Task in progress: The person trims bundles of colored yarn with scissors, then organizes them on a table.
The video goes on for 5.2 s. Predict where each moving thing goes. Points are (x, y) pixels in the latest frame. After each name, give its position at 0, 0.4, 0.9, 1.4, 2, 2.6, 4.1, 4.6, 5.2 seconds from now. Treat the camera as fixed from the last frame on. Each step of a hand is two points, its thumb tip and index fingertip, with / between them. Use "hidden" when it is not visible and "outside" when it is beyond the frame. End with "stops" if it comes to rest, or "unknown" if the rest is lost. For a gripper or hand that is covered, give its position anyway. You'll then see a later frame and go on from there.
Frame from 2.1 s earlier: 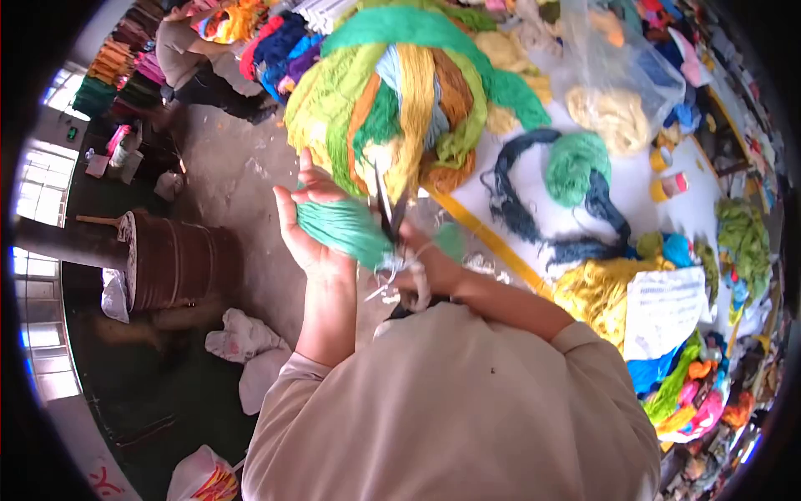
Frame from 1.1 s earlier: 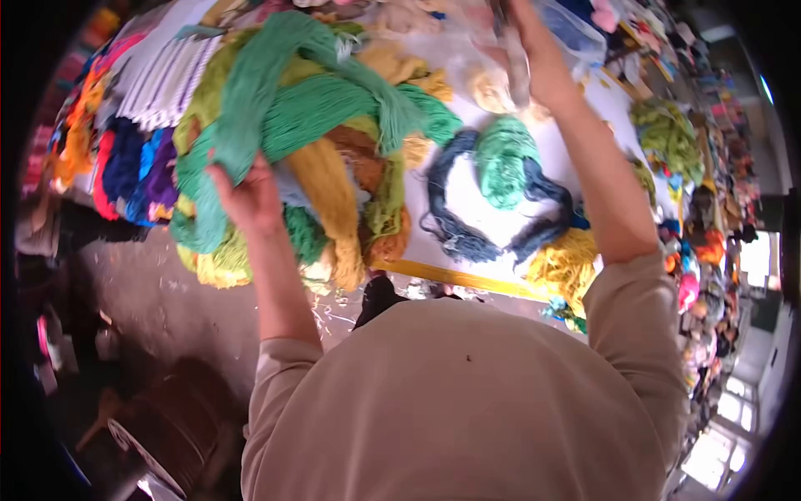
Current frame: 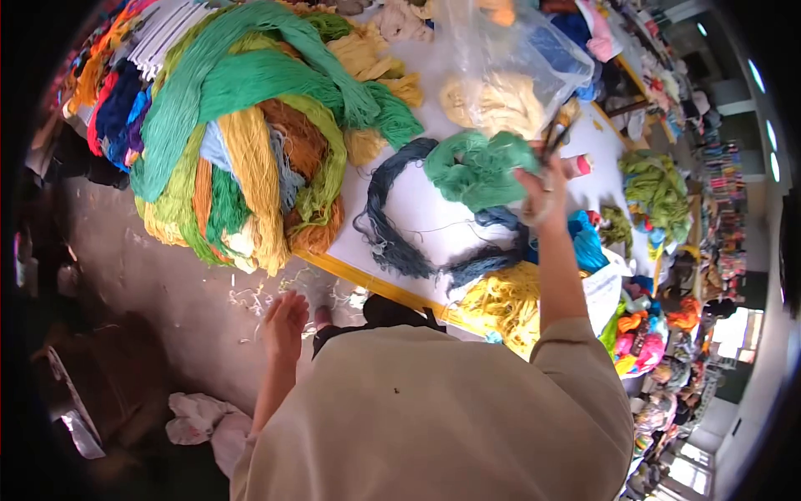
large scissors with wrapped handles: (546, 153) hidden (404, 491) (342, 462) (322, 453) (360, 408) (328, 473) (320, 462) (288, 477)
mint green yarn skein: (482, 169) (345, 266) (212, 415) (244, 444) (245, 429) (207, 405) (286, 383) (317, 372) (320, 401)
left hand: (286, 297)/(293, 293) (287, 347)/(290, 346) (156, 493)/(111, 429) (177, 468)/(178, 458) (168, 449)/(172, 430) (139, 432)/(136, 396) (323, 449)/(320, 422) (336, 432)/(339, 414) (337, 467)/(349, 458)
right hand: (512, 173)/(530, 147) outside (389, 499)/(370, 439) (356, 471)/(339, 465) (330, 461)/(313, 457) (355, 417)/(341, 405) (333, 488)/(338, 469) (333, 474)/(329, 466) (311, 497)/(311, 475)

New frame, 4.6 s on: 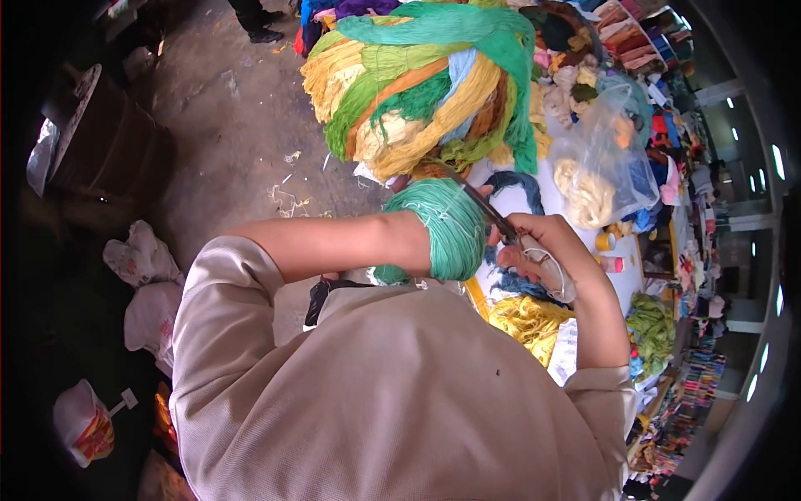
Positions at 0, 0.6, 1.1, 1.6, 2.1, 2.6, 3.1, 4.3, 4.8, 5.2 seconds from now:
large scissors with wrapped handles: (507, 229) (506, 202) (527, 274) (523, 285) (517, 274) (430, 250) (562, 173) (478, 198) (612, 265) (536, 250)
mint green yarn skein: (444, 225) (435, 246) (438, 259) (443, 266) (447, 266) (447, 297) (361, 229) (387, 193) (433, 209) (401, 179)
left hand: (461, 262)/(484, 242) (442, 294)/(470, 284) (430, 310)/(462, 302) (437, 312)/(469, 307) (441, 311)/(455, 303) (453, 323)/(489, 305) (304, 204)/(324, 236) (430, 254)/(441, 178) (368, 215)/(358, 151) (324, 112)/(404, 86)
right hand: (497, 257)/(496, 248) (512, 233)/(501, 229) (542, 289)/(502, 282) (538, 299)/(510, 297) (521, 290)/(508, 297) (462, 256)/(435, 238) (548, 184)/(553, 165) (432, 237)/(456, 153) (594, 256)/(608, 217) (544, 235)/(523, 221)

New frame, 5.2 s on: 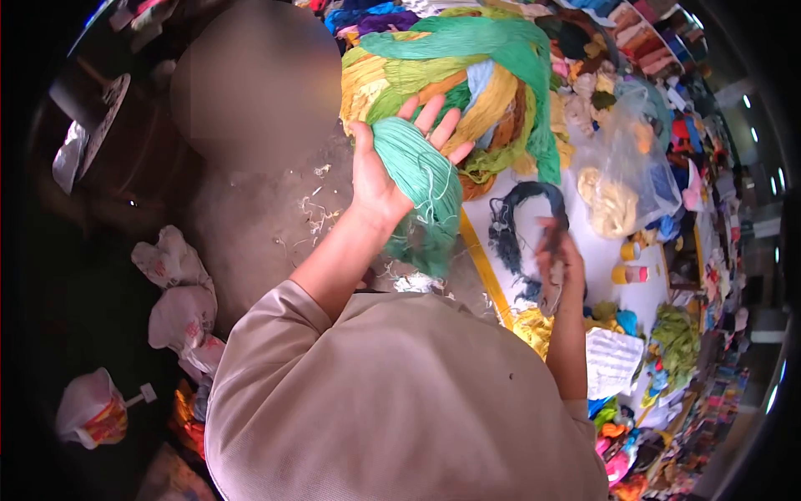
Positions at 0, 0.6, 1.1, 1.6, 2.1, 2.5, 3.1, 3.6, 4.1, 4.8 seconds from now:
large scissors with wrapped handles: (552, 250) (470, 246) (487, 242) (514, 246) (535, 283) (547, 219) (508, 237) (483, 241) (489, 225) (549, 189)
mint green yarn skein: (419, 182) (401, 177) (426, 191) (413, 165) (377, 138) (461, 201) (436, 171) (422, 174) (451, 198) (442, 179)
left hand: (347, 121)/(419, 96) (340, 135)/(404, 106) (365, 135)/(428, 116) (353, 116)/(398, 105) (434, 143)/(422, 94) (474, 246)/(492, 180) (377, 118)/(456, 111) (373, 118)/(439, 117) (434, 138)/(474, 155) (389, 100)/(431, 109)
right hand: (559, 235)/(538, 222) (457, 272)/(453, 253) (465, 271)/(469, 247) (478, 247)/(487, 223) (521, 288)/(533, 257) (503, 241)/(535, 181) (507, 240)/(486, 237) (466, 266)/(465, 247) (467, 213)/(479, 182) (512, 190)/(531, 167)

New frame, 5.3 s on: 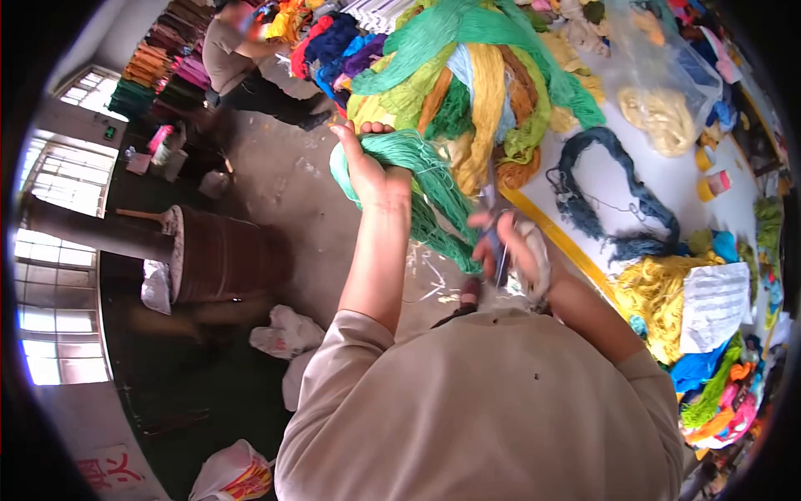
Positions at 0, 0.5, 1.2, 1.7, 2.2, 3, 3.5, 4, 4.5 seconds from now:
large scissors with wrapped handles: (494, 232) (404, 207) (401, 217) (405, 221) (418, 186) (480, 205) (412, 232) (412, 191) (546, 266)
mint green yarn skein: (419, 175) (352, 184) (354, 193) (349, 193) (346, 198) (360, 182) (343, 184) (360, 203) (319, 198)
left hand: (332, 128)/(354, 124) (268, 183)/(299, 179) (311, 175)/(340, 193) (334, 186)/(357, 204) (307, 161)/(334, 174) (287, 171)/(341, 115) (290, 146)/(341, 112) (321, 156)/(397, 139) (290, 160)/(298, 158)
right hand: (500, 216)/(475, 225) (382, 236)/(389, 206) (390, 234)/(394, 238) (395, 231)/(399, 250) (412, 193)/(405, 198) (454, 242)/(447, 180) (413, 248)/(399, 239) (403, 213)/(382, 185) (535, 276)/(535, 254)

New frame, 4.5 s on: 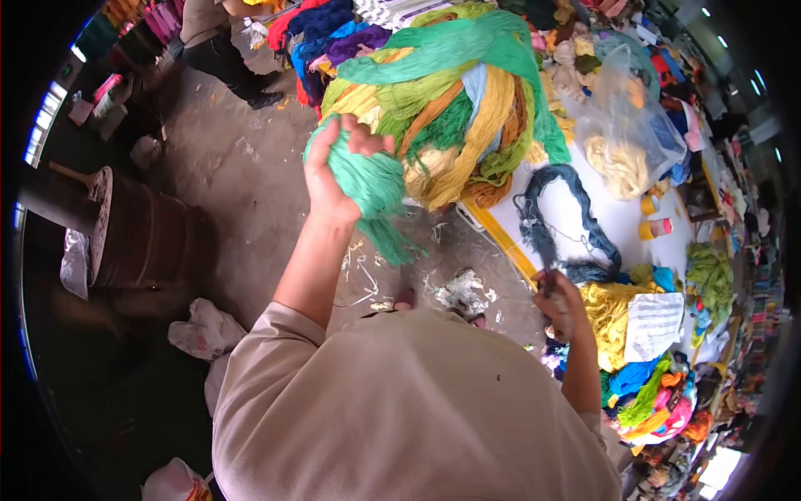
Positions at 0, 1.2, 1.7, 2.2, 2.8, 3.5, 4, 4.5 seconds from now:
large scissors with wrapped handles: (548, 286) (444, 253) (451, 250) (468, 242) (535, 313) (568, 258) stops
mint green yarn skein: (369, 185) (387, 182) (394, 189) (417, 206) (492, 180) (579, 243) (465, 84) (484, 72)
left hand: (339, 127)/(356, 128) (309, 140)/(401, 111) (321, 141)/(410, 121) (376, 136)/(465, 156) (404, 115)/(394, 171) (580, 215)/(576, 242) (414, 7)/(404, 10) unknown
right hand: (540, 294)/(540, 275) (449, 270)/(429, 259) (446, 275)/(433, 255) (474, 250)/(469, 217) (539, 301)/(539, 300) (540, 258)/(533, 207) (537, 199)/(525, 187) unknown

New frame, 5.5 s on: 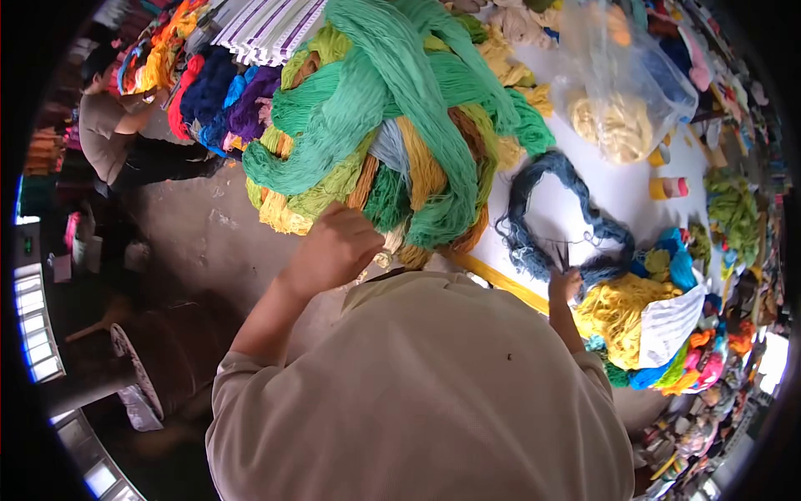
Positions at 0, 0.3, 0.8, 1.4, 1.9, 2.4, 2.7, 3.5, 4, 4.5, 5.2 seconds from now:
large scissors with wrapped handles: (563, 267) (566, 277) (566, 279) (572, 284) (341, 115) (318, 114) (457, 98) (661, 356) (662, 360) (670, 359) (641, 378)
left hand: (376, 246)/(374, 243) (386, 257)/(393, 248) (379, 254)/(387, 248) (366, 262)/(368, 244) (343, 270)/(344, 251) (341, 272)/(342, 249) (409, 263)/(409, 264) (601, 345)/(596, 345) (603, 343)/(597, 343) (581, 315)/(576, 315) (538, 216)/(516, 193)
right hand: (550, 268)/(570, 265) (557, 283)/(574, 281) (564, 286)/(576, 277) (566, 278)/(579, 260) (352, 122)/(364, 127) (327, 125)/(340, 123) (484, 112)/(446, 106) (652, 370)/(639, 339) (652, 371)/(642, 351) (660, 370)/(651, 349) (631, 387)/(632, 370)

